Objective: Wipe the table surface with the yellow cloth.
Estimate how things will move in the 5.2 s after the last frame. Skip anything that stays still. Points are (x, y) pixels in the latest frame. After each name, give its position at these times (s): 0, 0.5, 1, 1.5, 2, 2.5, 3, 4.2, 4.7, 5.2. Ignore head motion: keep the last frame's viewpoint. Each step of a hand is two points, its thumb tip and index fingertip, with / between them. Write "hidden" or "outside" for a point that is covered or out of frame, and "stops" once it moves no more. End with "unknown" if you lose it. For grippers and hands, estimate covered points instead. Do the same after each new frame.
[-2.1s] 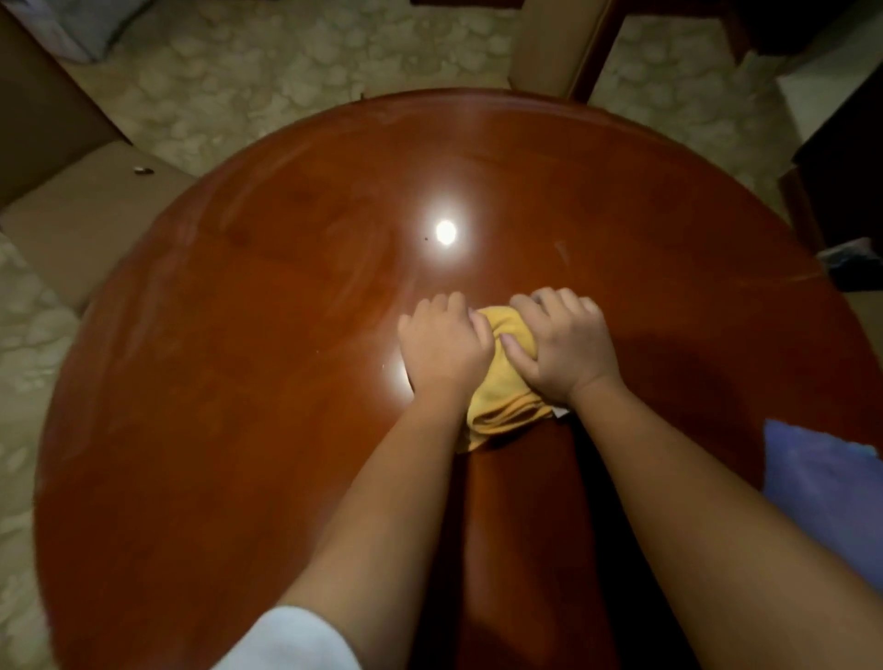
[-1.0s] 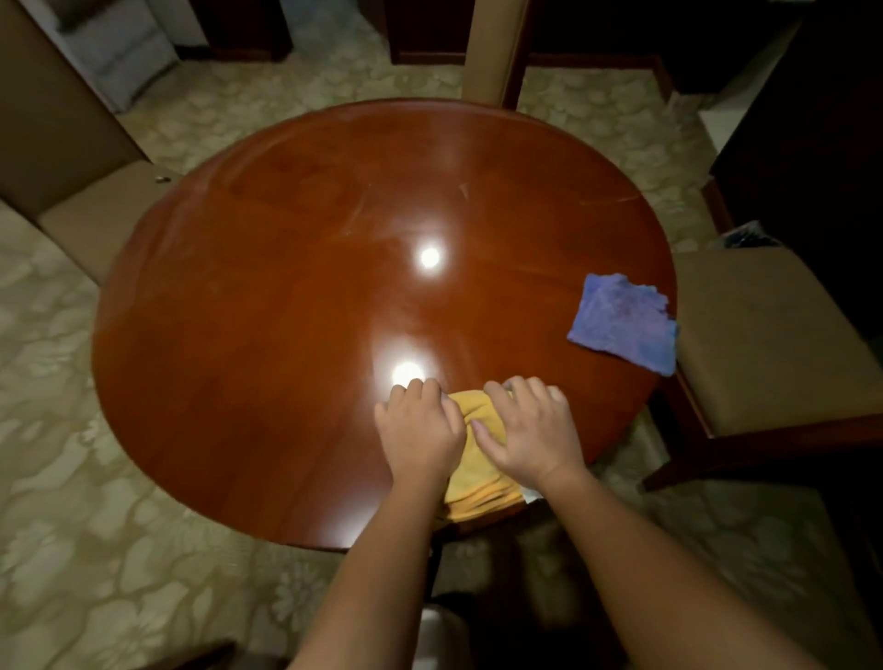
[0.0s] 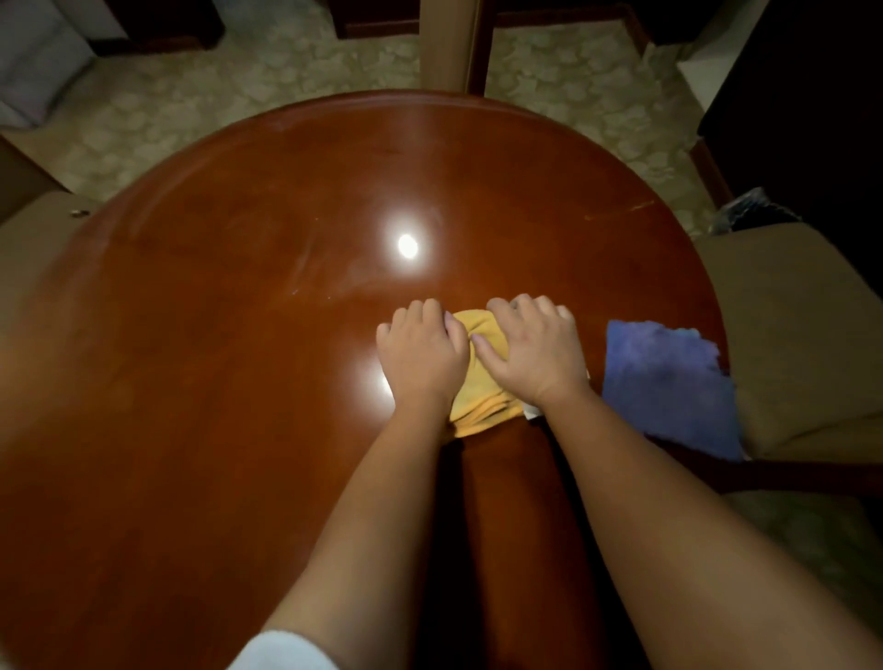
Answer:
yellow cloth: (479, 373) (517, 515) (494, 356) (490, 368) (544, 592) (556, 542) (541, 587) (389, 575) outside (203, 549)
left hand: (444, 315)/(441, 333) (468, 455)/(462, 468) (466, 297)/(456, 314) (460, 308)/(450, 324) (501, 525)/(485, 535) (525, 466)/(506, 477) (508, 513)/(491, 529) (337, 516)/(333, 536) outside (112, 520)/(146, 534)
right hand: (478, 331)/(497, 316) (509, 472)/(524, 437) (497, 315)/(515, 305) (492, 327)/(513, 315) (541, 552)/(556, 505) (560, 504)/(578, 472) (543, 551)/(566, 512) (377, 540)/(406, 493) outside/(325, 607) (171, 503)/(199, 466)

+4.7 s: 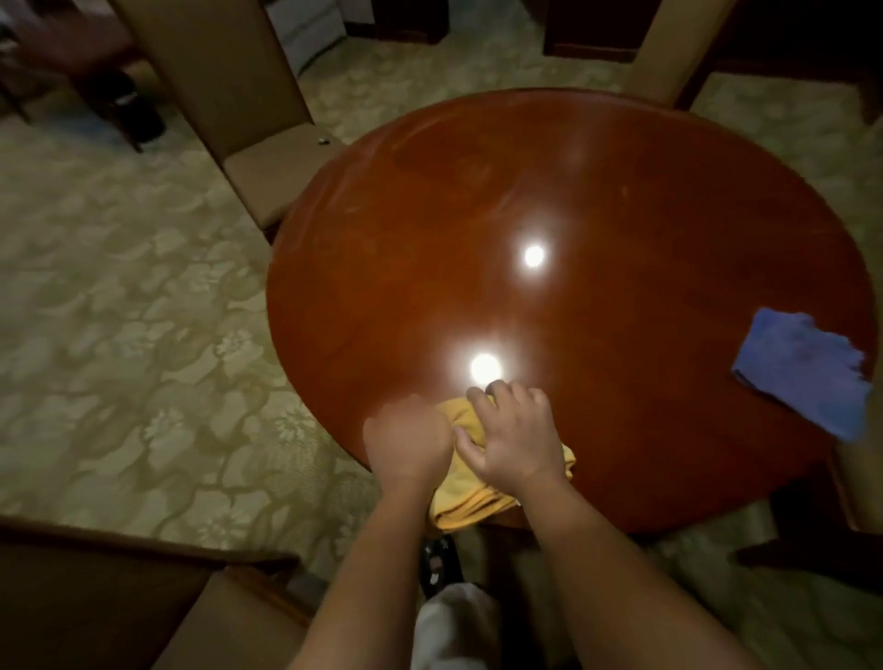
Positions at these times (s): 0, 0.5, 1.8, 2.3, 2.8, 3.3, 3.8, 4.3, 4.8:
yellow cloth: (466, 461) (405, 346) (343, 327) (314, 263) (326, 209) (347, 173) (369, 144) (344, 180) (314, 251)
left hand: (427, 408)/(426, 430) (366, 303)/(371, 327) (310, 290)/(314, 309) (294, 228)/(296, 245) (316, 176)/(314, 191) (336, 135)/(339, 156) (358, 109)/(360, 127) (334, 152)/(330, 168) (303, 216)/(301, 230)
right hand: (459, 424)/(479, 404) (400, 309)/(414, 299) (337, 293)/(354, 284) (315, 234)/(335, 232) (332, 184)/(351, 189) (352, 147)/(371, 152) (373, 115)/(390, 122) (347, 153)/(364, 158) (320, 223)/(342, 225)

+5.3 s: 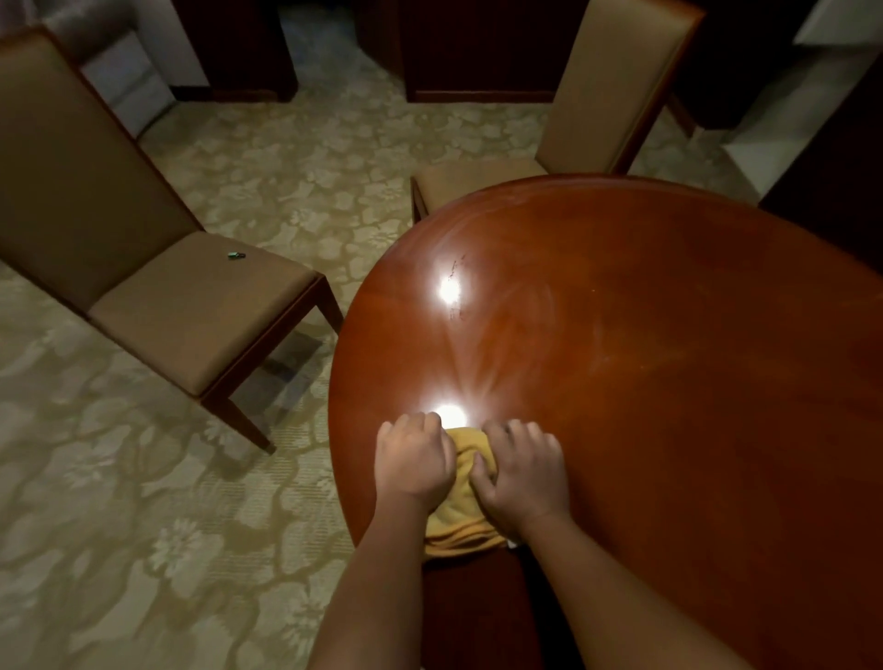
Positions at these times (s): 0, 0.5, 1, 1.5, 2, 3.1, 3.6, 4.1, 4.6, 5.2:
yellow cloth: (464, 490) (489, 382) (520, 276) (515, 296) (487, 403) (644, 319) (685, 276) (651, 318) (559, 442) (397, 504)
left hand: (440, 430)/(434, 443) (474, 331)/(465, 343) (513, 232)/(503, 245) (505, 259)/(494, 270) (491, 360)/(478, 364) (652, 277)/(636, 284) (694, 234)/(679, 240) (664, 271)/(646, 282) (565, 391)/(548, 398) (407, 445)/(397, 454)
right hand: (478, 457)/(492, 444) (505, 355)/(517, 348) (536, 249)/(547, 253) (531, 265)/(545, 268) (510, 381)/(529, 387) (674, 298)/(685, 310) (716, 248)/(723, 257) (678, 295)/(692, 297) (592, 420)/(610, 426) (429, 480)/(455, 483)

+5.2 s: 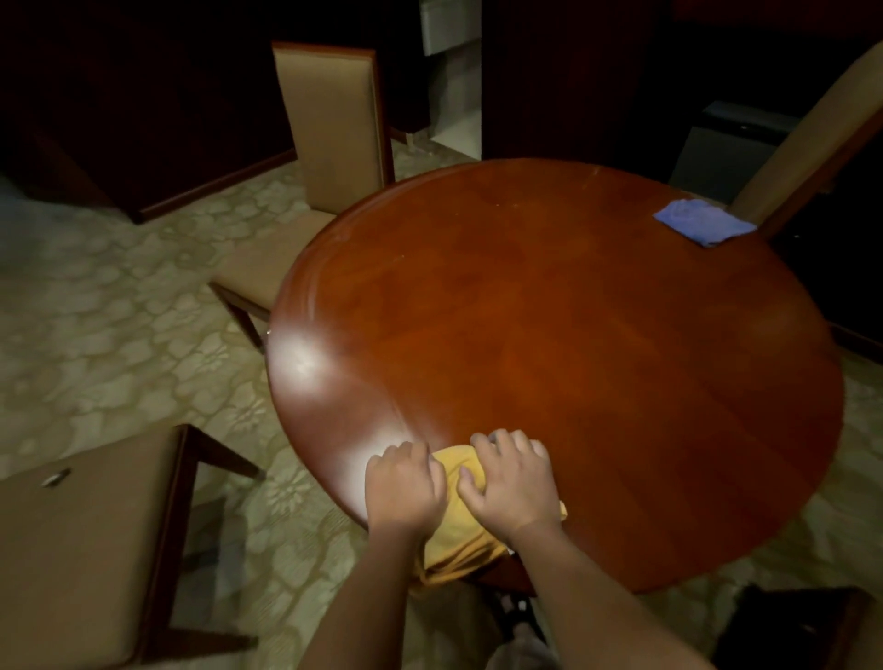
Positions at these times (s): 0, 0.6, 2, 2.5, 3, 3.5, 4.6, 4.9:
yellow cloth: (458, 511) (430, 405) (424, 283) (375, 414) (361, 405) (378, 301) (317, 430) (312, 406)
left hand: (430, 460)/(425, 477) (403, 370)/(399, 380) (404, 255)/(400, 267) (352, 374)/(348, 388) (340, 363)/(338, 377) (356, 269)/(353, 283) (289, 390)/(288, 407) (288, 367)/(286, 381)
right hand: (467, 469)/(483, 458) (436, 369)/(450, 364) (427, 255)/(441, 257) (383, 379)/(403, 374) (370, 366)/(390, 364) (380, 266)/(396, 268) (319, 391)/(343, 387) (317, 367)/(339, 363)

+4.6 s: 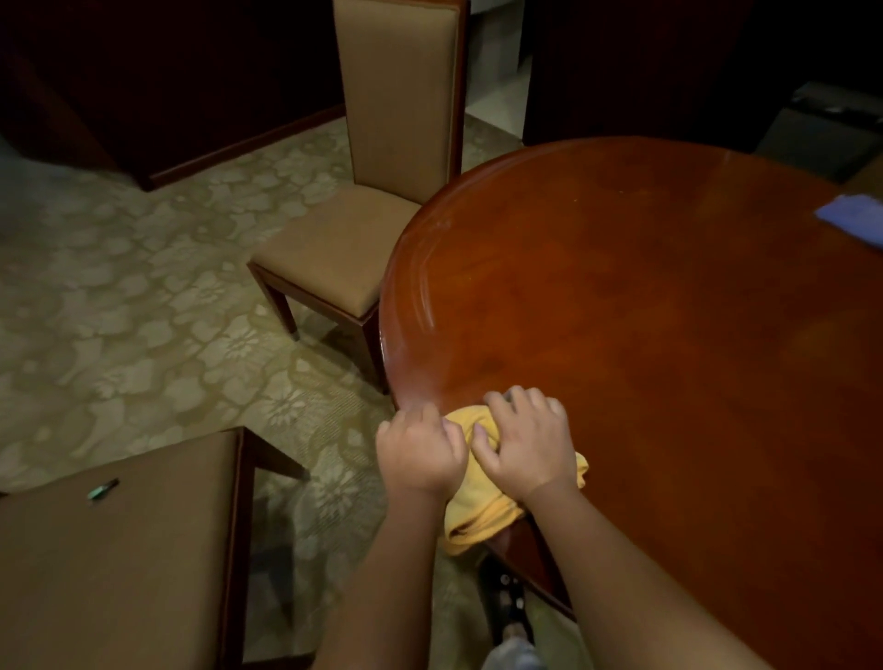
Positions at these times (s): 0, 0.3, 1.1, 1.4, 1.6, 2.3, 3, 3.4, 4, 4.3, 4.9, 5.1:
yellow cloth: (477, 474) (463, 441) (441, 308) (444, 272) (453, 234) (443, 274) (451, 246) (474, 208) (529, 163) (534, 160) (456, 191) (459, 189)
left hand: (442, 422)/(435, 441) (431, 391)/(425, 407) (418, 269)/(413, 286) (429, 233)/(422, 247) (444, 196)/(436, 209) (425, 236)/(419, 253) (441, 207)/(437, 224) (473, 173)/(468, 190) (537, 131)/(529, 149) (543, 129)/(534, 147) (471, 165)/(463, 176) (477, 165)/(469, 176)
right hand: (480, 425)/(495, 416) (467, 391)/(483, 385) (446, 269)/(461, 275) (454, 239)/(469, 248) (467, 207)/(481, 216) (453, 240)/(466, 248) (467, 217)/(481, 226) (493, 180)/(507, 191) (551, 139)/(562, 154) (555, 137)/(567, 151) (480, 178)/(494, 192) (483, 175)/(496, 187)

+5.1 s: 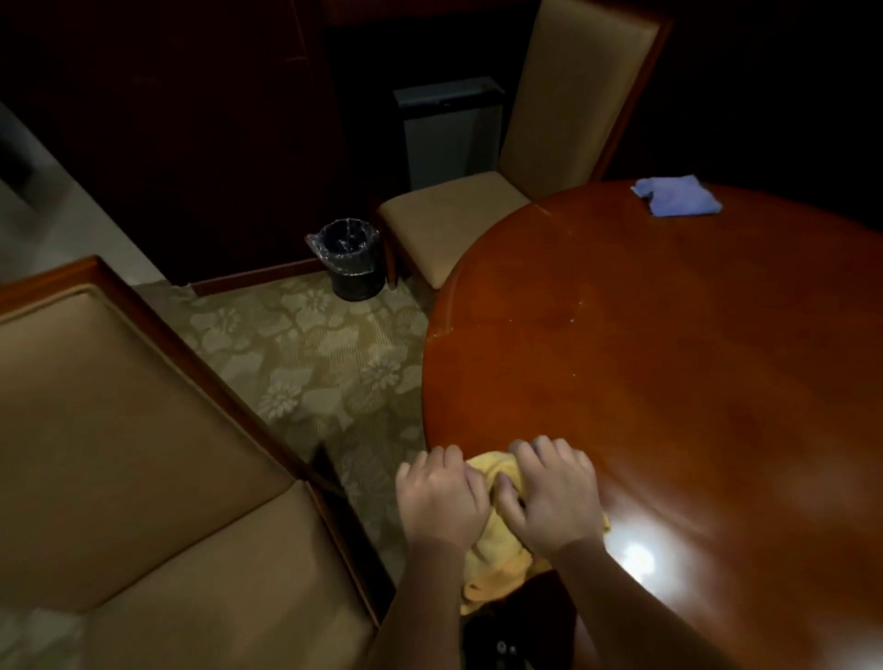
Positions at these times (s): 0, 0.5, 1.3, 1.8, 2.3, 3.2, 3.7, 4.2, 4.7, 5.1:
yellow cloth: (495, 525) (489, 449) (497, 279) (509, 252) (490, 385) (547, 413) (576, 294) (574, 368) (561, 518) (563, 505)
left hand: (466, 468)/(461, 486) (456, 402)/(455, 421) (482, 238)/(477, 256) (498, 215)/(489, 234) (476, 339)/(466, 357) (534, 359)/(522, 378) (562, 247)/(550, 264) (558, 320)/(544, 334) (550, 454)/(535, 470) (551, 441)/(536, 457)
right hand: (502, 474)/(515, 461) (491, 397)/(503, 394) (510, 242)/(522, 255) (524, 217)/(535, 229) (505, 350)/(520, 358) (565, 372)/(579, 377) (590, 251)/(598, 261) (590, 328)/(602, 335) (584, 483)/(603, 475) (582, 467)/(599, 461)

